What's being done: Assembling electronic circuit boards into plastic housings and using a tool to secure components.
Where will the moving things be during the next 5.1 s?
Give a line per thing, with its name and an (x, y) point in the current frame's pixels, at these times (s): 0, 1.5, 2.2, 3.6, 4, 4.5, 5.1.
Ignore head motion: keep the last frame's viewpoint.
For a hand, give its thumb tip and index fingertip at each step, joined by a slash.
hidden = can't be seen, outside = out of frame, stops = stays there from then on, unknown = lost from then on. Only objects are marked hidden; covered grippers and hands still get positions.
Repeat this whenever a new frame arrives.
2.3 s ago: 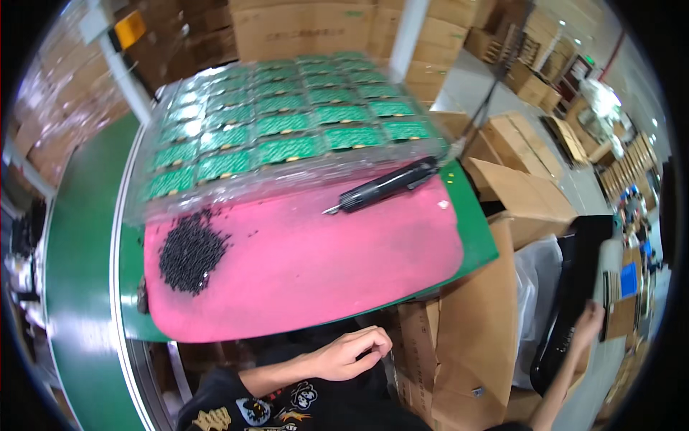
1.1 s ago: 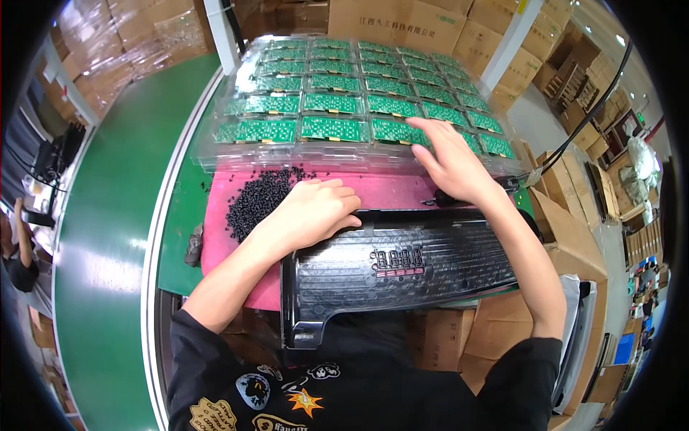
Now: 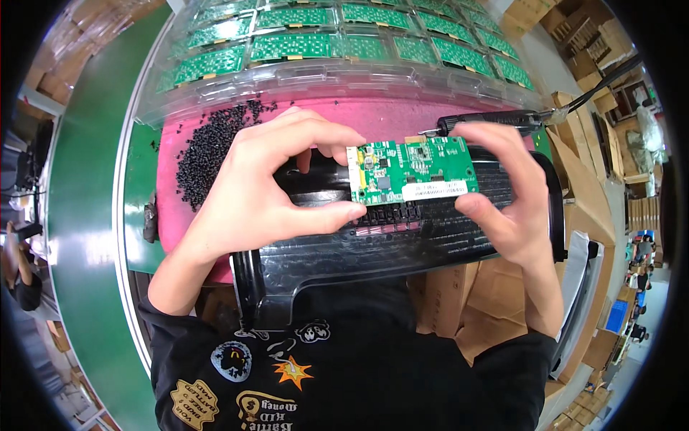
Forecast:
green circuit board: (412, 170) (381, 219) stops
black electric screwdriver: (490, 122) (490, 122) (501, 98) (520, 262) (515, 247) (553, 207) (535, 169)
left hand: (350, 206)/(358, 147) (334, 203)/(326, 158) (247, 143)/(246, 135) (361, 219)/(366, 170) (368, 228)/(366, 196) (326, 167)/(326, 164) (350, 227)/(353, 211)
right hand: (449, 203)/(463, 131) (469, 196)/(480, 155) (545, 78)/(568, 66) unknown

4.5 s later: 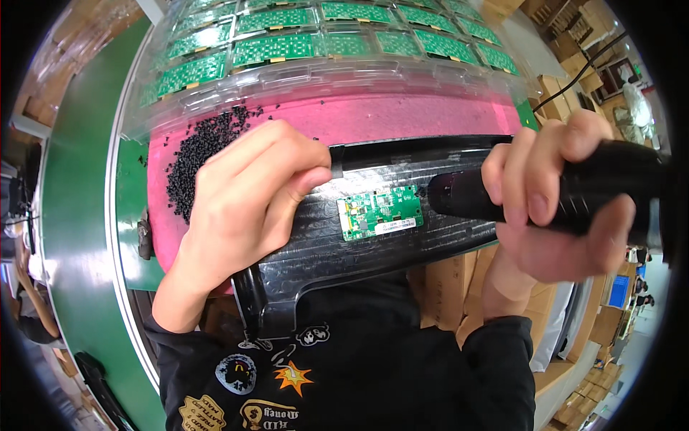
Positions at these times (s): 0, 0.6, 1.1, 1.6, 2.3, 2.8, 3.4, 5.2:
black electric screwdriver: (549, 192) (526, 154) (515, 131) (518, 226) (459, 261) (426, 162) (409, 126) (427, 253)
left hand: (314, 170)/(314, 167) (344, 227)/(345, 211) (337, 231)/(327, 223) (352, 214)/(357, 208) (345, 221)/(350, 201) (324, 200)/(319, 188) (308, 194)/(304, 191) (340, 204)/(328, 190)
right hand: (629, 215)/(566, 127) (560, 148)/(504, 114) (514, 140)/(461, 100) (625, 319)/(618, 200) (588, 383)/(600, 227) (490, 169)/(404, 111) (362, 166)/(350, 108) (431, 333)/(403, 201)

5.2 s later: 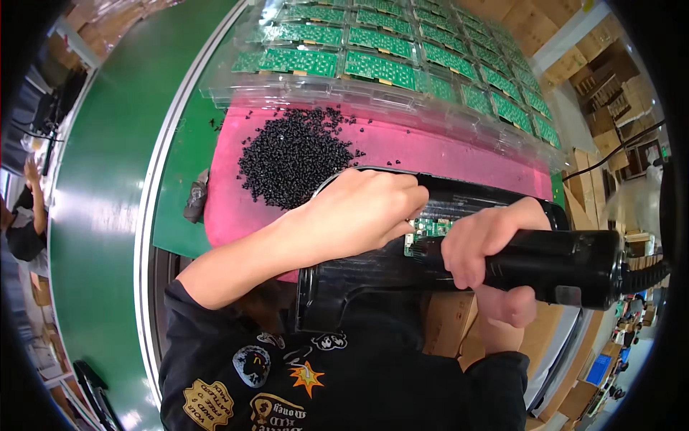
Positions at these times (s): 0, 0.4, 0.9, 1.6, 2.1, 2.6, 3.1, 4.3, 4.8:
black plastic housing: (431, 253) (431, 253) (431, 253) (431, 253) (431, 253) (435, 239) (437, 259) hidden hidden
black plastic housing: hidden hidden hidden hidden hidden hidden hidden (553, 350) (576, 363)
green circuit board: (433, 233) (433, 233) (433, 233) (433, 233) (433, 233) (433, 233) (438, 258) hidden hidden
black electric screwdriver: (522, 262) (558, 277) (549, 287) (546, 287) (561, 256) (558, 258) (520, 173) stops
left hand: (410, 222)/(403, 208) (428, 250)/(430, 229) (428, 248)/(433, 235) (422, 263)/(445, 215) (391, 168)/(387, 145) (387, 188)/(398, 165) (387, 213)/(384, 197) unknown
right hand: (533, 303)/(498, 229) (609, 343)/(598, 256) (610, 353)/(607, 274) (599, 362)/(609, 277) (592, 262)/(558, 217) (585, 268)/(549, 221) (589, 213)/(576, 194) (535, 359)/(551, 367) (580, 371)/(577, 378)

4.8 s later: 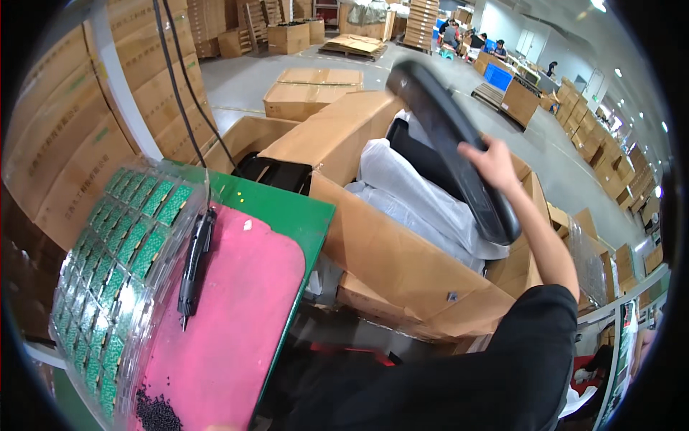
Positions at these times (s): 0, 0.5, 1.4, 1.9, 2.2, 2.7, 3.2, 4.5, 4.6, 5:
black plastic housing: (454, 145) (364, 204) (237, 362) (233, 363) (227, 378) stops
green circuit board: (146, 253) (146, 253) (148, 254) (136, 260) (146, 378) (166, 385) (208, 388) (206, 394) stops
black electric screwdriver: (196, 264) (196, 264) (196, 264) (196, 264) (196, 264) (196, 264) (196, 264) (196, 264) (196, 264) (155, 285)
left hand: outside (354, 392)/(279, 362) outside/(161, 425) (166, 419)/(152, 409) (162, 401)/(149, 378) (189, 412)/(157, 388) (222, 415)/(193, 394) (158, 414)/(145, 406) (164, 425)/(152, 415) (157, 419)/(152, 415)
right hand: (460, 150)/(471, 146) (309, 72)/(289, 99) (149, 239)/(141, 236) (141, 243)/(138, 245) (151, 352)/(133, 363) (202, 372)/(152, 345) (238, 365)/(204, 351) (204, 221)/(189, 203) (209, 213)/(197, 201) (155, 220)/(149, 188)

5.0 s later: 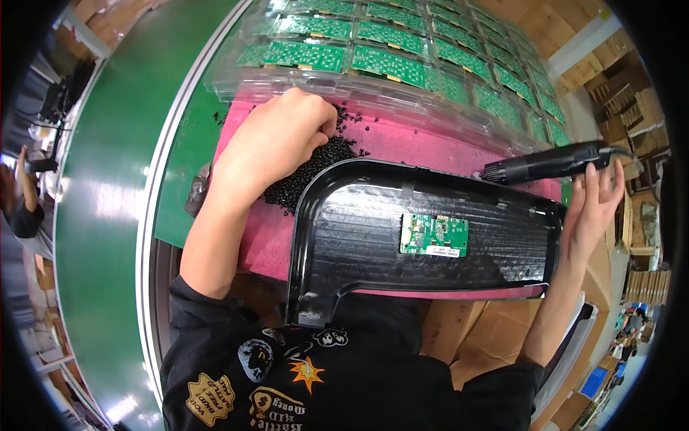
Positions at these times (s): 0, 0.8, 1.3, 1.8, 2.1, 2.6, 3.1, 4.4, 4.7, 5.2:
black electric screwdriver: (544, 164) (588, 223) (577, 250) (557, 282) (550, 283) (571, 243) (570, 224) (540, 252) (533, 243) (533, 233)
left hand: (319, 136)/(321, 126) (336, 116)/(334, 107) (367, 142)/(368, 136) (419, 227)/(421, 207) (420, 224)/(422, 209) (402, 215)/(410, 204) (386, 220)/(411, 218) (418, 231)/(439, 202) (413, 222)/(437, 195) (414, 216)/(425, 191)
right hand: (591, 166)/(605, 150) (657, 255)/(635, 174) unknown

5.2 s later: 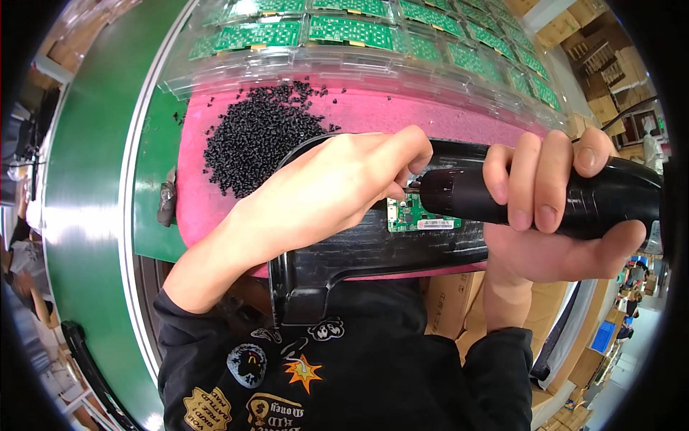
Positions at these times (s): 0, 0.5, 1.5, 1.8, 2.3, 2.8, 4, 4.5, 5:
black electric screwdriver: (540, 197) (545, 199) (541, 152) (548, 215) (547, 251) (537, 233) (556, 256) (579, 236) (572, 218)
left hand: (398, 190)/(407, 161) (392, 186)/(397, 168) (377, 181)/(400, 149) (403, 211)/(440, 167) (402, 203)/(415, 196) (402, 155)/(381, 153) (406, 222)/(404, 202) (394, 226)/(418, 182) (384, 226)/(409, 187)
right hand: (640, 264)/(593, 163) (641, 267)/(593, 163) (545, 179)/(470, 113) (647, 286)/(613, 191) (624, 345)/(615, 236) (589, 298)/(515, 186) (618, 352)/(613, 232) (621, 295)/(586, 201) (604, 242)/(556, 184)

